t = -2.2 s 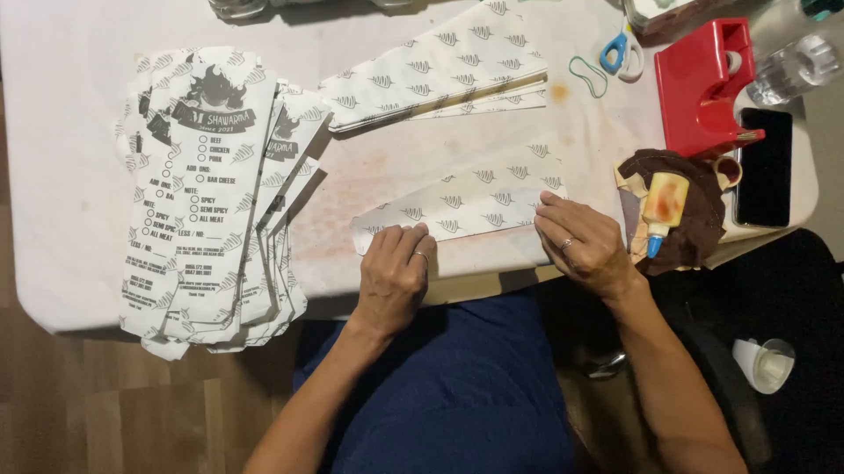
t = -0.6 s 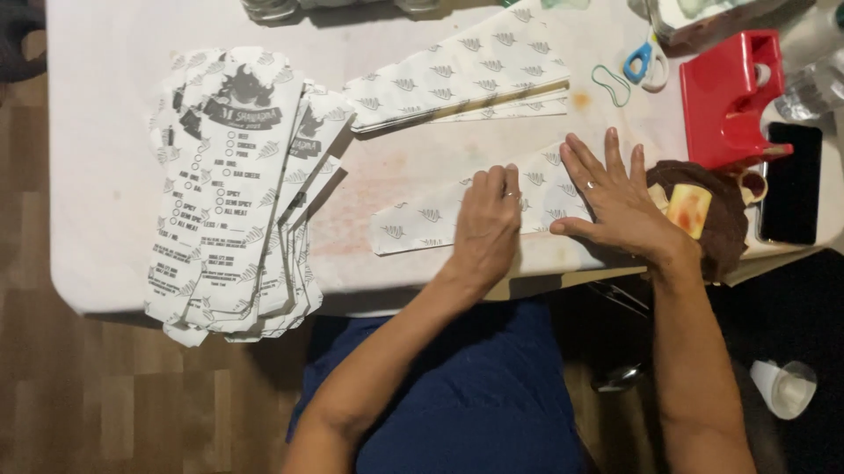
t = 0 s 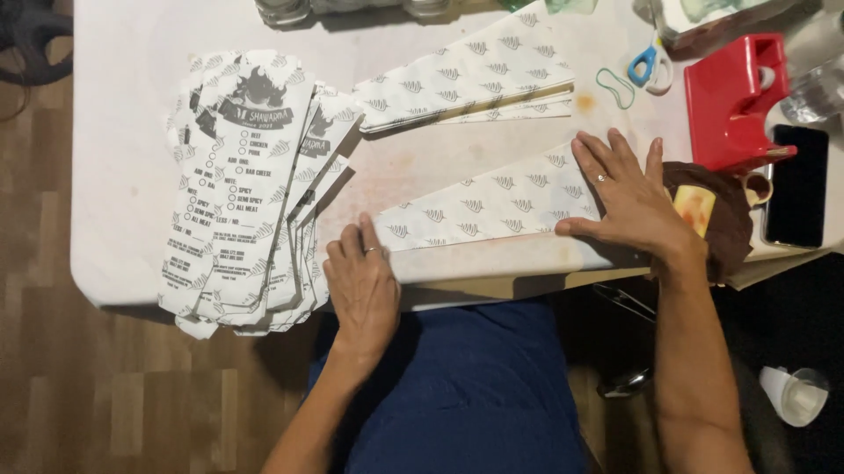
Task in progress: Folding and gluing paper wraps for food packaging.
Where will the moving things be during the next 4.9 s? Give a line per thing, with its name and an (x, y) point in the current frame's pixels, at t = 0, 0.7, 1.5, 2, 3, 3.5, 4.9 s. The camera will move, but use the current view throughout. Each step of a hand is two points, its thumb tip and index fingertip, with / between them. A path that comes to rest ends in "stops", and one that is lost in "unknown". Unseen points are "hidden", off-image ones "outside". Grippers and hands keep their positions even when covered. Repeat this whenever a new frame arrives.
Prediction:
yellow glue bottle with blue nozzle: (694, 211) (694, 211) (694, 211) (694, 211) (693, 209) (605, 211) (623, 194)
printed white paper wrap: (488, 205) (498, 205) (453, 218) (224, 181) (233, 184) stops
printed white paper wrap: (467, 72) (467, 72) (467, 72) (484, 134) (501, 187) stops
left hand: (381, 251)/(363, 216) (449, 246)/(447, 198) (406, 258)/(403, 248) (228, 195)/(183, 172) (431, 227)/(440, 222) (438, 242)/(447, 221) (431, 203)/(424, 202)
right hand: (557, 228)/(575, 138) (527, 221)/(587, 149) (575, 130)/(593, 86) (529, 158)/(500, 123) (684, 209)/(717, 202) (599, 219)/(625, 195) (608, 195)/(635, 178)

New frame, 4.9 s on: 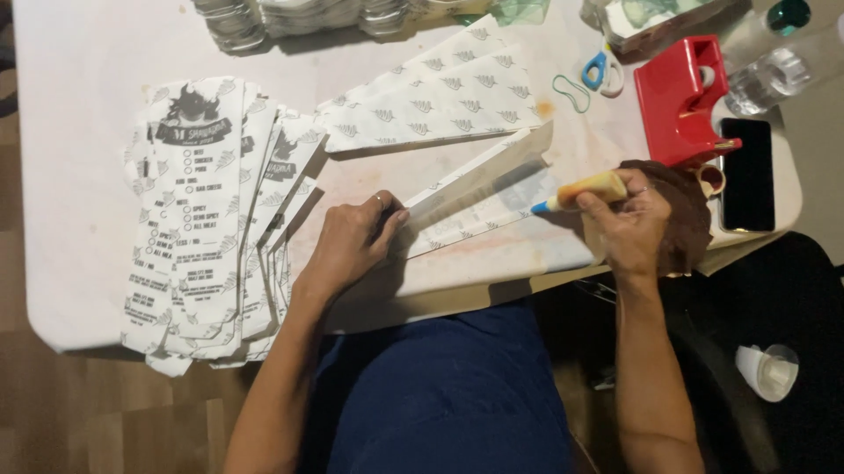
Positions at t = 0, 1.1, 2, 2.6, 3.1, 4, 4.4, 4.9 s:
yellow glue bottle with blue nozzle: (585, 194) (652, 210) (657, 219) stops
printed white paper wrap: (467, 195) (456, 200) (451, 200) (448, 199) (445, 203) (457, 206) stops
left hand: (402, 215)/(395, 215) (397, 242)/(406, 250) (399, 245)/(403, 250) (397, 247)/(403, 245) (405, 260)/(416, 243) (468, 211)/(463, 181) (384, 248)/(359, 217) (442, 260)/(411, 208)
right hand: (573, 195)/(596, 177) (653, 207)/(671, 173) (525, 219)/(522, 219) (525, 217)/(519, 219) (521, 216)/(507, 223) (502, 225)/(503, 152) (505, 224)/(507, 148) (440, 257)/(452, 179)

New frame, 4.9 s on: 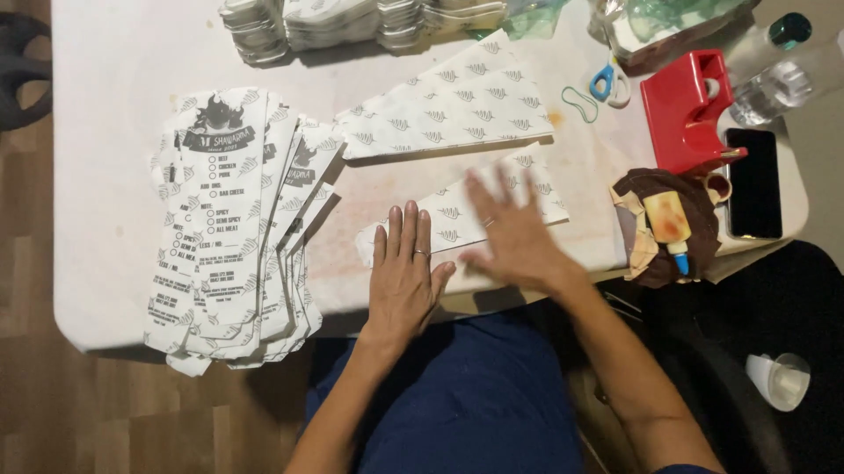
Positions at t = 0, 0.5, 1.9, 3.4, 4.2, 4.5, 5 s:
yellow glue bottle with blue nozzle: (669, 225) (669, 225) (669, 225) (616, 202) (501, 226) (418, 248) (660, 218)
printed white paper wrap: (467, 211) (468, 211) (220, 246) (221, 236) stops
printed white paper wrap: (448, 115) (448, 115) (459, 210) (479, 204) (461, 204) (463, 192) (462, 208)
left hand: (454, 264)/(425, 213) (478, 303)/(452, 223) (214, 239)/(177, 212) (408, 229)/(415, 219) (413, 202)/(410, 205) (412, 201)/(410, 206) (422, 240)/(427, 248)
right hand: (453, 261)/(464, 185) (484, 305)/(510, 217) (507, 242)/(501, 222) (608, 200)/(629, 190) (498, 229)/(510, 216) (417, 257)/(423, 242) (656, 202)/(679, 188)

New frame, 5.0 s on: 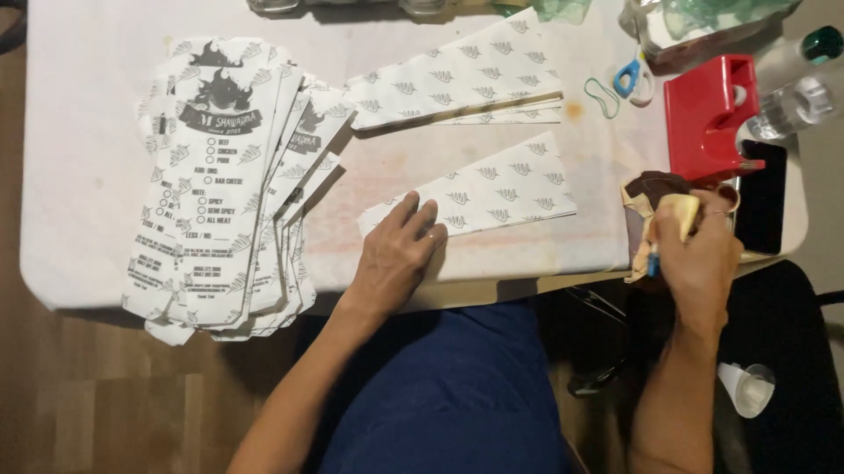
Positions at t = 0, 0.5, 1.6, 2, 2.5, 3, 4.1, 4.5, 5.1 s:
printed white paper wrap: (475, 194) (470, 189) (468, 190) (471, 197) (470, 197) (471, 191) (447, 217) (447, 219) (456, 232)
left hand: (428, 223)/(433, 232) (431, 223)/(432, 228) (459, 251)/(453, 223) (422, 254)/(422, 239) (482, 198)/(480, 181) (367, 231)/(352, 199) (402, 250)/(396, 213) (418, 246)/(410, 206) (425, 284)/(427, 232)
right hand: (669, 207)/(691, 195) (543, 217)/(538, 213) (504, 214)/(521, 221) (537, 223)/(534, 155) (540, 229)/(541, 143) (531, 220)/(540, 133) (402, 303)/(402, 207) (498, 226)/(541, 151) (548, 258)/(583, 199)

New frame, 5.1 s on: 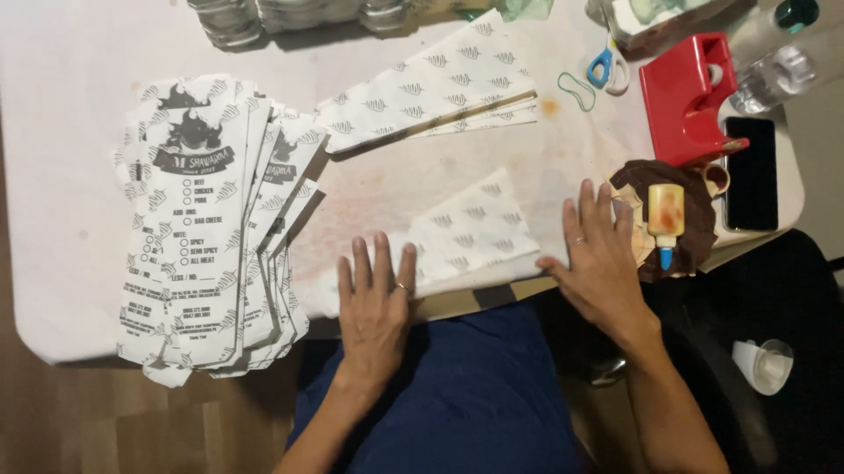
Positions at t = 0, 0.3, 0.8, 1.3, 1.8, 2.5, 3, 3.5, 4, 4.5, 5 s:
yellow glue bottle with blue nozzle: (666, 219) (666, 219) (666, 219) (661, 204) (673, 216) (591, 204) (622, 196) (443, 235) (657, 194) (672, 199) (672, 199)
printed white paper wrap: (442, 245) (386, 225) (178, 226) stops
printed white paper wrap: (433, 87) (433, 87) (451, 128) (483, 195) (474, 191) (480, 195) (483, 194) (468, 182) (466, 195) (466, 199) (461, 194)
left hand: (417, 299)/(411, 249) (342, 265)/(330, 259) (171, 229)/(140, 213) (446, 255)/(436, 228) (424, 228)/(426, 223) (409, 213)/(410, 205) (410, 210)/(410, 200) (411, 199)/(409, 197) (413, 241)/(420, 236) (425, 243)/(428, 245) (424, 239)/(426, 240)
right hand: (536, 263)/(565, 199) (525, 147)/(525, 105) (482, 143)/(463, 122) (634, 201)/(674, 170) (654, 218)/(684, 196) (573, 205)/(595, 190) (607, 190)/(633, 177) (438, 241)/(450, 224) (667, 171)/(692, 166) (538, 215)/(530, 214) (533, 212)/(531, 213)

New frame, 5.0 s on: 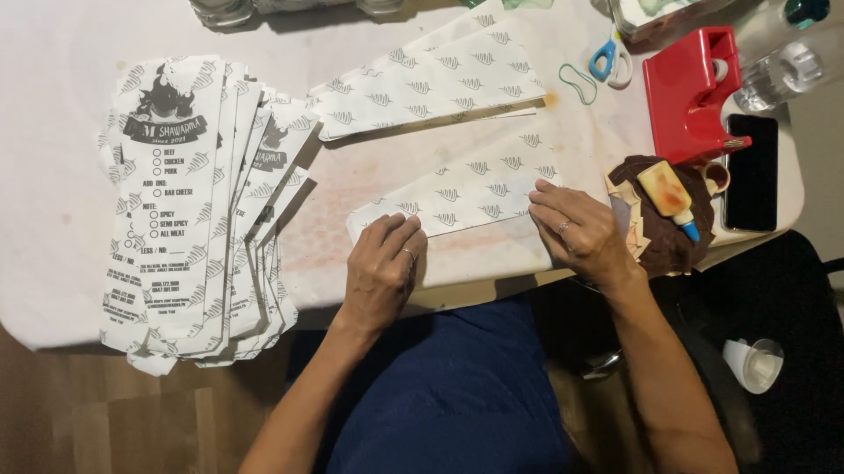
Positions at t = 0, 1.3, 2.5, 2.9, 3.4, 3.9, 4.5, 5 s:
yellow glue bottle with blue nozzle: (667, 196) (667, 196) (667, 196) (667, 196) (667, 196) (677, 197) (688, 197) (558, 211)
printed white paper wrap: (459, 190) (464, 196) (474, 206) (477, 229) (460, 253) (184, 210) stops
printed white paper wrap: (438, 83) (438, 83) (438, 83) (438, 83) (472, 100) (475, 192) (474, 190) (467, 187)
left hand: (420, 235)/(422, 236) (428, 225)/(434, 217) (468, 292)/(454, 230) (460, 286)/(466, 251) (407, 294)/(416, 280) (187, 216)/(138, 197) (426, 227)/(424, 216) (411, 215)/(412, 206)
right hand: (531, 210)/(529, 211) (536, 216)/(525, 132) (539, 237)/(592, 169) (497, 123)/(493, 78) (524, 128)/(498, 109) (640, 183)/(651, 161) (674, 210)/(709, 181) (554, 217)/(578, 193)

